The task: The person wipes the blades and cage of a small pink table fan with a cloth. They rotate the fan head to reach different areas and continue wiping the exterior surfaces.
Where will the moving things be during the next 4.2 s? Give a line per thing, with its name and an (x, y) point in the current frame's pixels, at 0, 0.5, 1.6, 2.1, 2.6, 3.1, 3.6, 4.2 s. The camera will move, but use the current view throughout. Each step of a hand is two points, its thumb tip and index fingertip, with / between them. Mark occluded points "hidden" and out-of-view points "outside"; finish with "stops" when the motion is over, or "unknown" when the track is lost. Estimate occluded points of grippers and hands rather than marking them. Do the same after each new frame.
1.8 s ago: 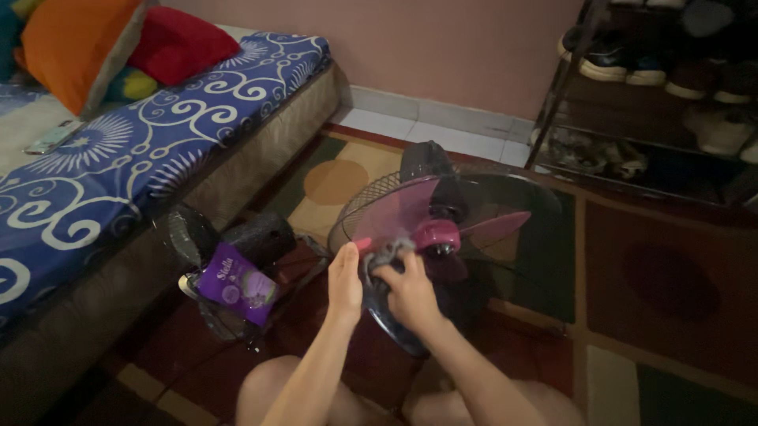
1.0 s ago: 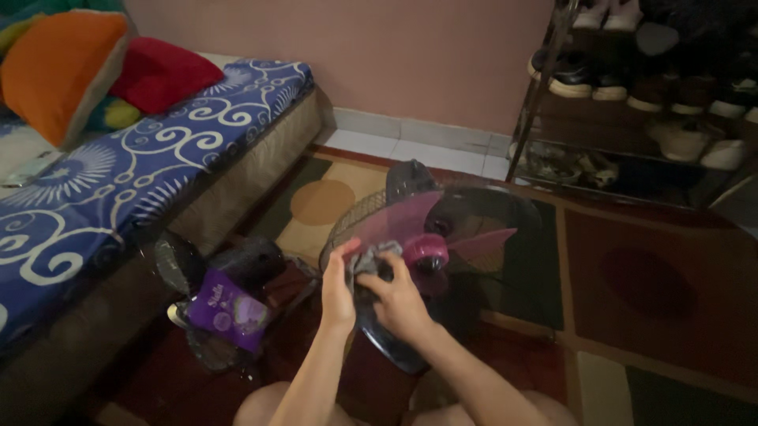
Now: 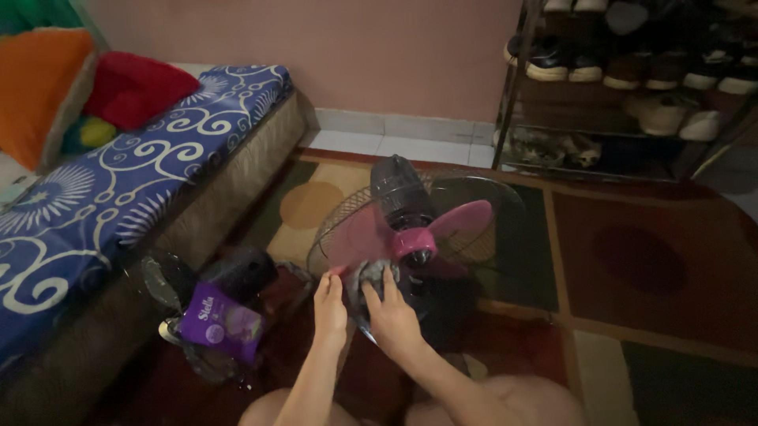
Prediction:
gray cleaning cloth: (372, 280) (454, 231) (423, 296) (438, 236) (418, 248) (431, 304) (420, 227) (387, 222)
left hand: (336, 277)/(342, 269) (374, 235)/(370, 217) (349, 284)/(345, 280) (367, 245)/(380, 238) (352, 256)/(372, 257) (345, 281)/(333, 273) (351, 237)/(360, 230) (329, 268)/(355, 256)
right hand: (379, 310)/(371, 279) (445, 246)/(461, 227) (425, 311)/(430, 291) (416, 256)/(455, 236) (426, 275)/(426, 261) (436, 319)/(436, 298) (412, 254)/(434, 232) (383, 255)/(379, 227)

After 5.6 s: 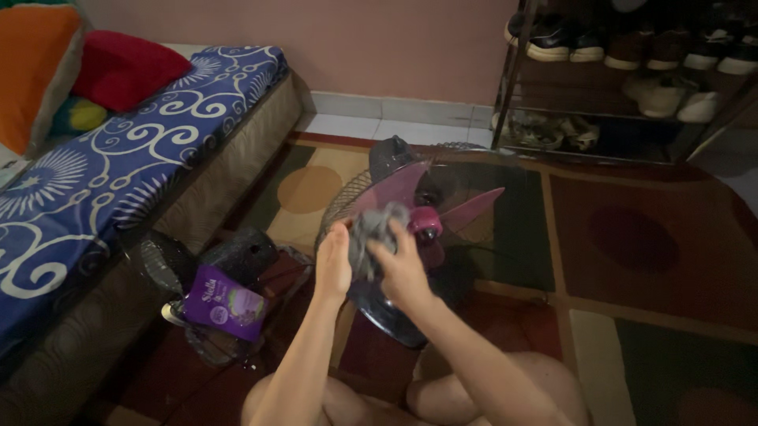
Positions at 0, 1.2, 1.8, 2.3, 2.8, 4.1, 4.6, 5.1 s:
table fan with pink blades: (420, 230) (415, 230) (425, 232) (425, 233) (411, 232) (404, 234) (396, 232) (396, 244)
gray cleaning cloth: (378, 234) (386, 228) (473, 197) (470, 201) (462, 209) (438, 256) (429, 252) (430, 282)
left hand: (337, 228)/(358, 223) (338, 224)/(355, 221) (393, 226)/(386, 204) (364, 217)/(370, 218) (332, 242)/(336, 241) (406, 271)/(395, 267) (362, 231)/(315, 210) (387, 258)/(363, 252)
right hand: (387, 269)/(374, 242) (392, 255)/(383, 237) (446, 216)/(469, 198) (456, 220)/(460, 202) (487, 215)/(481, 208) (454, 249)/(437, 243) (445, 254)/(429, 246) (440, 271)/(424, 265)

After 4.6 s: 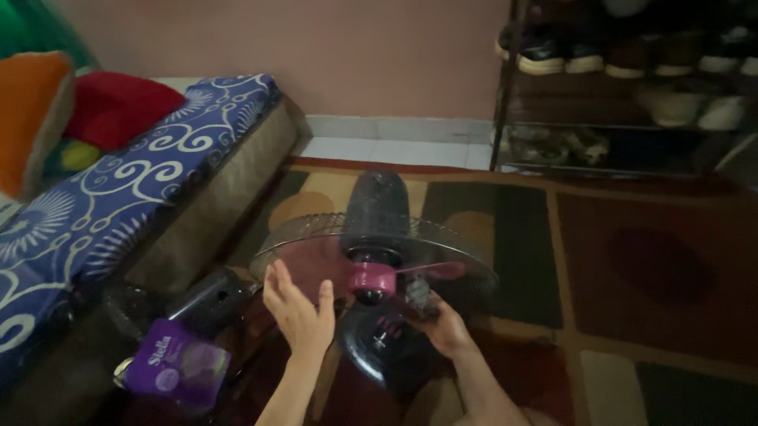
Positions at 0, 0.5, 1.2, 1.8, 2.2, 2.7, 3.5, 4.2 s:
table fan with pink blades: (375, 277) (382, 287) (387, 275) (371, 273) (374, 279) (374, 281) (391, 278) (387, 281)
gray cleaning cloth: (418, 295) (420, 328) (437, 244) (487, 258) (517, 267) (448, 200) (519, 227) (501, 294)
left hand: (328, 282)/(275, 260) (368, 304)/(345, 296) (349, 233)/(348, 202) (351, 218)/(345, 205) (365, 219)/(357, 214) (360, 233)/(348, 212) (356, 239)/(336, 220) (347, 229)/(341, 218)
right hand: (436, 298)/(419, 288) (431, 316)/(414, 309) (454, 251)/(454, 234) (361, 323)/(359, 315) (540, 278)/(535, 264) (420, 190)/(420, 200) (490, 234)/(479, 244) (513, 285)/(526, 283)

